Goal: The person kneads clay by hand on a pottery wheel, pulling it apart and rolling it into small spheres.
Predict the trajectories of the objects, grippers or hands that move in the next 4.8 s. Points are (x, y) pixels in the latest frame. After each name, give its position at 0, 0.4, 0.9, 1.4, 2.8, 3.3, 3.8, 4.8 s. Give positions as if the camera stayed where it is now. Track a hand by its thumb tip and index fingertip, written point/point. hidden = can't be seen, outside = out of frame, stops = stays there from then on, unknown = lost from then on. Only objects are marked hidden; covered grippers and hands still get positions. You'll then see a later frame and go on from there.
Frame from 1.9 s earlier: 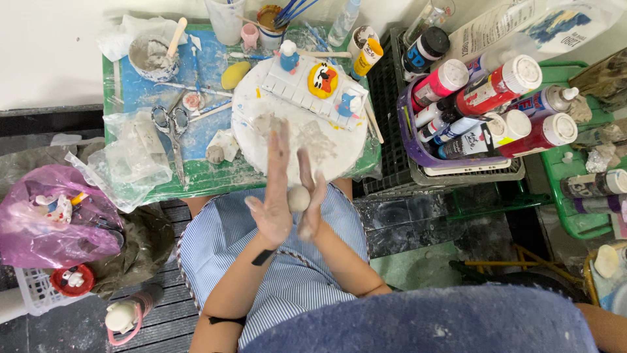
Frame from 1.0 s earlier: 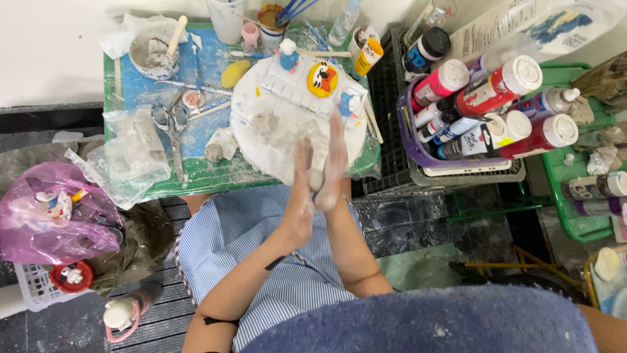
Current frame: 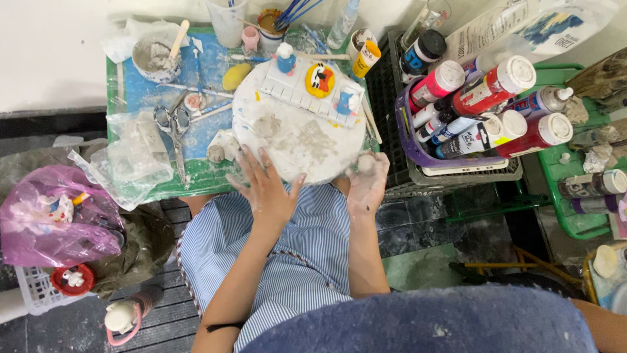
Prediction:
smooth gray clay ball: (366, 164) (331, 153) (312, 148) (315, 149) (317, 159) (355, 163) (361, 166) (326, 166)
left hand: (303, 175)/(258, 147) (307, 192)/(271, 164) (302, 189)/(271, 166) (298, 190)/(267, 163) (295, 191)/(262, 162) (291, 192)/(262, 162) (323, 201)/(304, 160) (331, 154)/(321, 111)
right hand: (381, 163)/(377, 156) (319, 157)/(327, 135) (311, 162)/(320, 139) (323, 139)/(323, 121) (315, 174)/(318, 149) (360, 161)/(350, 154) (359, 163)/(354, 153) (339, 162)/(351, 128)

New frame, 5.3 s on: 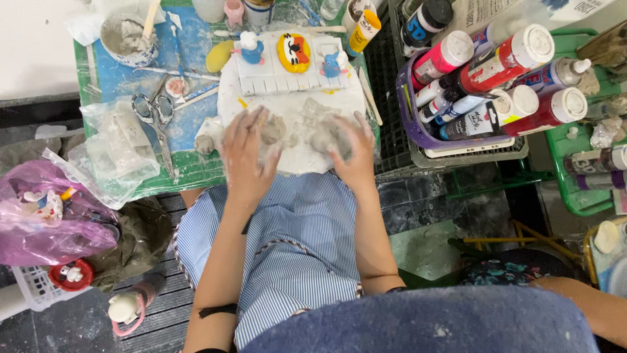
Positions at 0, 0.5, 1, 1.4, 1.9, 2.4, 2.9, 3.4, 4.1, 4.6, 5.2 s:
smooth gray clay ball: (324, 140) (353, 151) (347, 150) (325, 134) hidden hidden hidden hidden hidden (310, 137) (308, 135)
rough gray clay lump: (272, 129) (267, 134) (251, 127) (241, 124) (246, 128) stops
left hand: (281, 148)/(264, 112) (273, 146)/(261, 119) (264, 142)/(247, 111) (277, 154)/(255, 116) (343, 111)/(343, 75) (352, 117)/(349, 63) (350, 107)/(320, 54) (351, 112)/(317, 60) (354, 113)/(322, 58) (306, 163)/(292, 128) (308, 159)/(296, 129)
right hand: (330, 144)/(333, 122) (352, 158)/(356, 140) (342, 151)/(341, 134) (316, 141)/(326, 118) (354, 127)/(355, 103) (365, 115)/(370, 103) (356, 116)/(373, 99) (353, 122)/(371, 103) (352, 124)/(358, 111) (331, 139)/(335, 118) (314, 150)/(320, 126)

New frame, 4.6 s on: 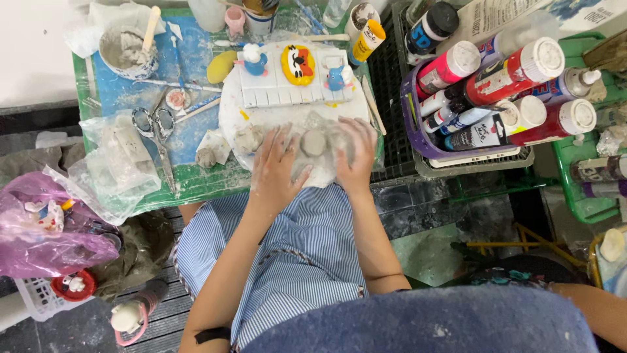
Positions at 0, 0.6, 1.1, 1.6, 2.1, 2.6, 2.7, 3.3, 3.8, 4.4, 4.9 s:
left hand: (309, 169)/(296, 133) (312, 165)/(299, 134) (308, 165)/(301, 146) (311, 168)/(299, 140) (312, 170)/(300, 135) (312, 170)/(301, 134) (314, 171)/(301, 133) (316, 170)/(304, 131) (308, 169)/(293, 136) (314, 169)/(309, 132) (315, 168)/(306, 130)
right hand: (336, 145)/(340, 123) (318, 156)/(324, 131) (320, 159)/(323, 140) (316, 159)/(327, 128) (316, 158)/(321, 129) (316, 158)/(316, 129) (316, 157)/(318, 128) (314, 154)/(323, 136) (316, 152)/(329, 115) (314, 149)/(314, 127) (318, 151)/(318, 127)

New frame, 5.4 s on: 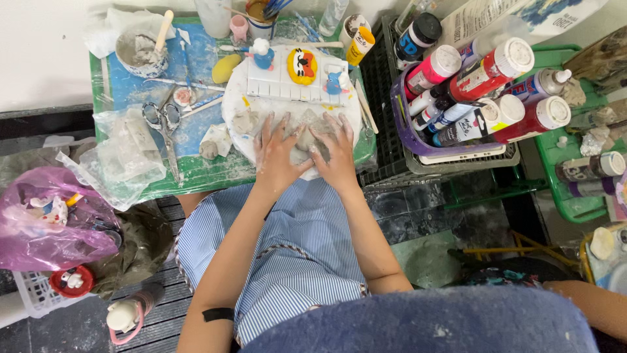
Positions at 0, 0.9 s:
left hand: (313, 163)/(303, 127) (305, 157)/(297, 141)

